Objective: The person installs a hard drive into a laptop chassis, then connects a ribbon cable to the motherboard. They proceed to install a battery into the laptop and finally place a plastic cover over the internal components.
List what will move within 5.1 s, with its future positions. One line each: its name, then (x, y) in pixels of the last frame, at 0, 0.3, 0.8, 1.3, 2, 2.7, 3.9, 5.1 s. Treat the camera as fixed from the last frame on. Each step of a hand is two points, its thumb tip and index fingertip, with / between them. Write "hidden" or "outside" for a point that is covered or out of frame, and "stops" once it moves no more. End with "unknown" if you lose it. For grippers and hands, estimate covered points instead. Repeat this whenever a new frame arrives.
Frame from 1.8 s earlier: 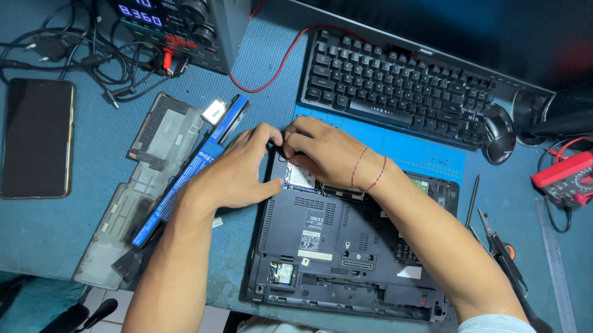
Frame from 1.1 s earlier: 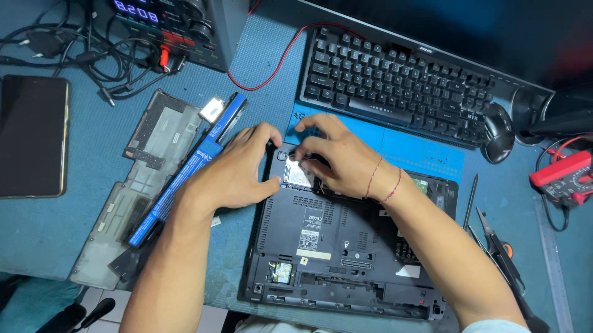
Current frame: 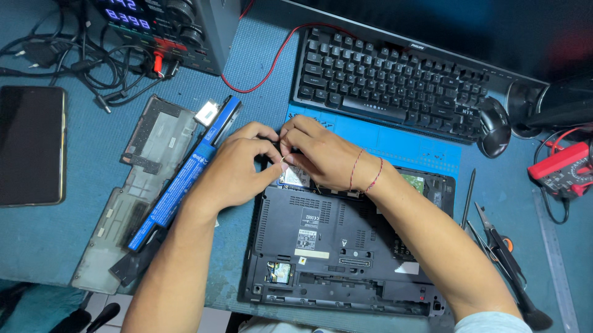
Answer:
thin yellow and white antenna wires: (283, 159) (302, 151) (288, 151) hidden hidden (300, 155) stops
left hand: (281, 166)/(279, 167) (276, 177)/(273, 164) (277, 183)/(269, 186) (270, 182)/(267, 184) (273, 183)/(270, 180) (282, 185)/(280, 185) (280, 184)/(278, 184) (285, 187)/(282, 187)
right hand: (285, 157)/(290, 156) (313, 167)/(317, 162) (295, 180)/(299, 176) (281, 180)/(284, 176) (284, 172)/(289, 173) (372, 193)/(365, 189) (414, 194)/(414, 179) (358, 196)/(360, 198)

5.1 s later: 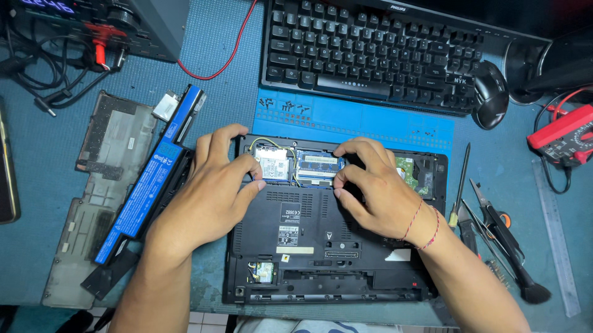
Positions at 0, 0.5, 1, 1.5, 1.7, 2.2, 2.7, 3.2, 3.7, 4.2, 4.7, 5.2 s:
thin yellow and white antenna wires: (281, 146) (281, 146) (281, 146) (281, 146) (281, 146) (281, 146) (281, 146) (281, 146) (281, 146) (281, 146) (281, 146) (267, 138)
left hand: (259, 184)/(255, 185) (266, 179)/(257, 177) (270, 182)/(260, 178) (264, 192)/(256, 190) (259, 186)/(255, 187) (251, 179)/(249, 181) (244, 179)/(244, 182) (245, 170)/(240, 173) (238, 177)/(240, 171) (247, 173)/(249, 172) (249, 168)/(251, 169) (236, 161)/(242, 152)
right hand: (340, 187)/(342, 189) (348, 192)/(350, 191) (351, 199)/(344, 193) (353, 197)/(346, 191) (342, 196)/(337, 187) (296, 188)/(280, 181) (283, 188)/(263, 184) (283, 189)/(269, 185) (283, 189)/(268, 185) (282, 180)/(269, 174) (282, 180)/(270, 178) (266, 153)/(259, 137)

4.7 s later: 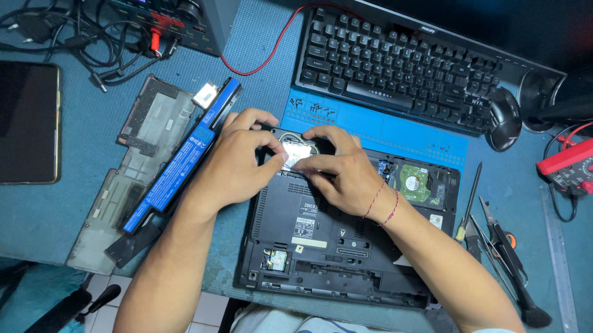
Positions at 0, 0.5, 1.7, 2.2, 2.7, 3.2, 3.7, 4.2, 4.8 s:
thin yellow and white antenna wires: (298, 137) (294, 134) (289, 141) (308, 144) (303, 144) (303, 144) (301, 144) (311, 155) (319, 159)
left hand: (281, 157)/(282, 158) (270, 148)/(276, 141) (278, 147)/(285, 133) (278, 145)/(290, 139) (285, 147)/(290, 143) (286, 145)/(292, 147) (289, 141)/(294, 141) (304, 157)/(303, 159) (314, 156)/(314, 159)
right hand: (308, 172)/(298, 168) (296, 145)/(292, 130) (293, 140)/(286, 141) (321, 149)/(315, 146) (316, 151)/(310, 150) (312, 148)/(310, 147) (310, 151)/(307, 148) (314, 160)/(318, 158) (326, 166)/(325, 166)

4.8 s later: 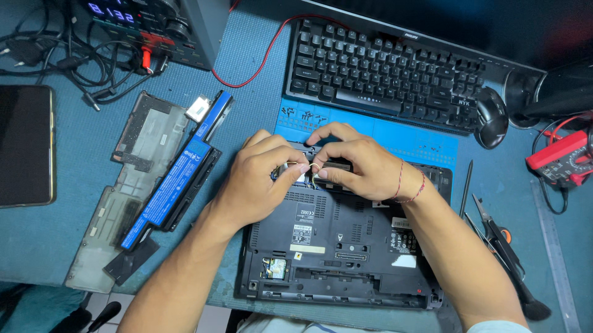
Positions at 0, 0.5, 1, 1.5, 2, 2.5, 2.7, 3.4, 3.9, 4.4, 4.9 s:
thin yellow and white antenna wires: (312, 166) (318, 156) (333, 171) (340, 173) (339, 172) (331, 168) (326, 170) (322, 171) (325, 161) (316, 162) (317, 156)
left hand: (305, 163)/(306, 166) (316, 181)/(307, 176) (312, 181)/(309, 185) (314, 181)/(312, 184) (303, 165)/(303, 166) (311, 180)/(313, 180) (309, 179)/(311, 180) (304, 183)/(303, 177) (309, 189)/(303, 192) (309, 183)/(305, 172) (307, 181)/(304, 178)
right hand: (318, 173)/(318, 172) (327, 169)/(329, 168) (336, 173)/(335, 173) (343, 173)/(343, 174) (340, 173)/(341, 172) (337, 175)/(336, 173) (330, 174)/(329, 172) (324, 171)/(320, 170) (321, 165)/(318, 163) (320, 162)/(318, 162) (322, 165)/(318, 157)

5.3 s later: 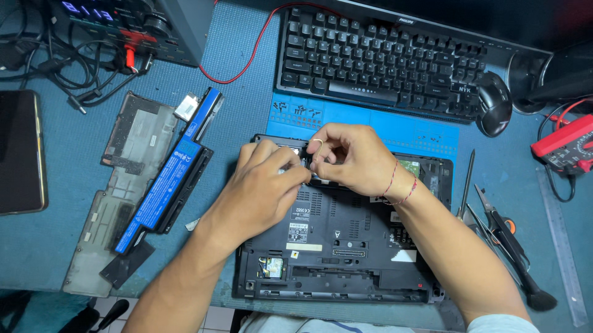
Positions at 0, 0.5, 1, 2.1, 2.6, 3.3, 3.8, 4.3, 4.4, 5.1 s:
thin yellow and white antenna wires: (313, 155) (312, 156) (312, 152) (314, 155) (305, 150) (317, 180) (279, 171) (280, 182) (280, 182) (277, 174)
left hand: (294, 186)/(303, 181) (297, 188)/(301, 189) (301, 178)/(303, 171) (305, 180)/(306, 179) (297, 176)/(297, 173) (300, 180)/(306, 164) (292, 169)/(298, 170) (273, 182)/(271, 190) (272, 181)/(271, 190) (276, 172)/(272, 173)
right hand: (312, 163)/(307, 159) (315, 165)/(312, 159) (315, 163)/(316, 145) (319, 165)/(313, 152) (313, 169)/(307, 159) (299, 183)/(301, 176) (302, 170)/(297, 172) (321, 188)/(307, 186) (321, 189)/(306, 186) (318, 192)/(300, 190)

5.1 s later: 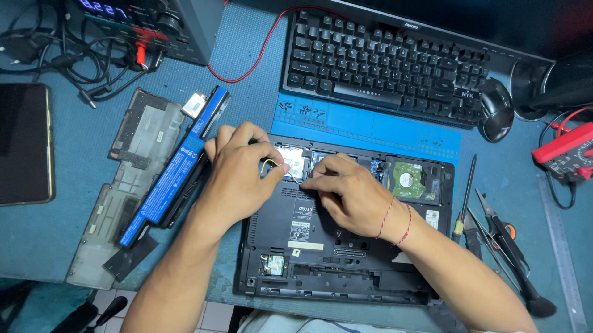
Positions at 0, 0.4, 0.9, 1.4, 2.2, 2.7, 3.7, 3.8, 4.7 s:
thin yellow and white antenna wires: (282, 172) (285, 176) (289, 169) (279, 171) (284, 166) (315, 158) (321, 155) (321, 153) (326, 156)
left hand: (280, 170)/(277, 171) (278, 175)/(273, 179) (290, 168)/(280, 174) (279, 156)/(281, 162) (306, 168)/(299, 153) (314, 177)/(317, 150) (304, 180)/(310, 176) (305, 184)/(307, 184) (306, 195)/(301, 197)
right hand: (322, 191)/(304, 188) (323, 189)/(306, 188) (327, 190)/(308, 186) (317, 188)/(308, 188) (308, 169)/(304, 170) (319, 158)/(316, 159) (319, 160)/(315, 158) (321, 160)/(317, 158) (320, 163)/(325, 166)

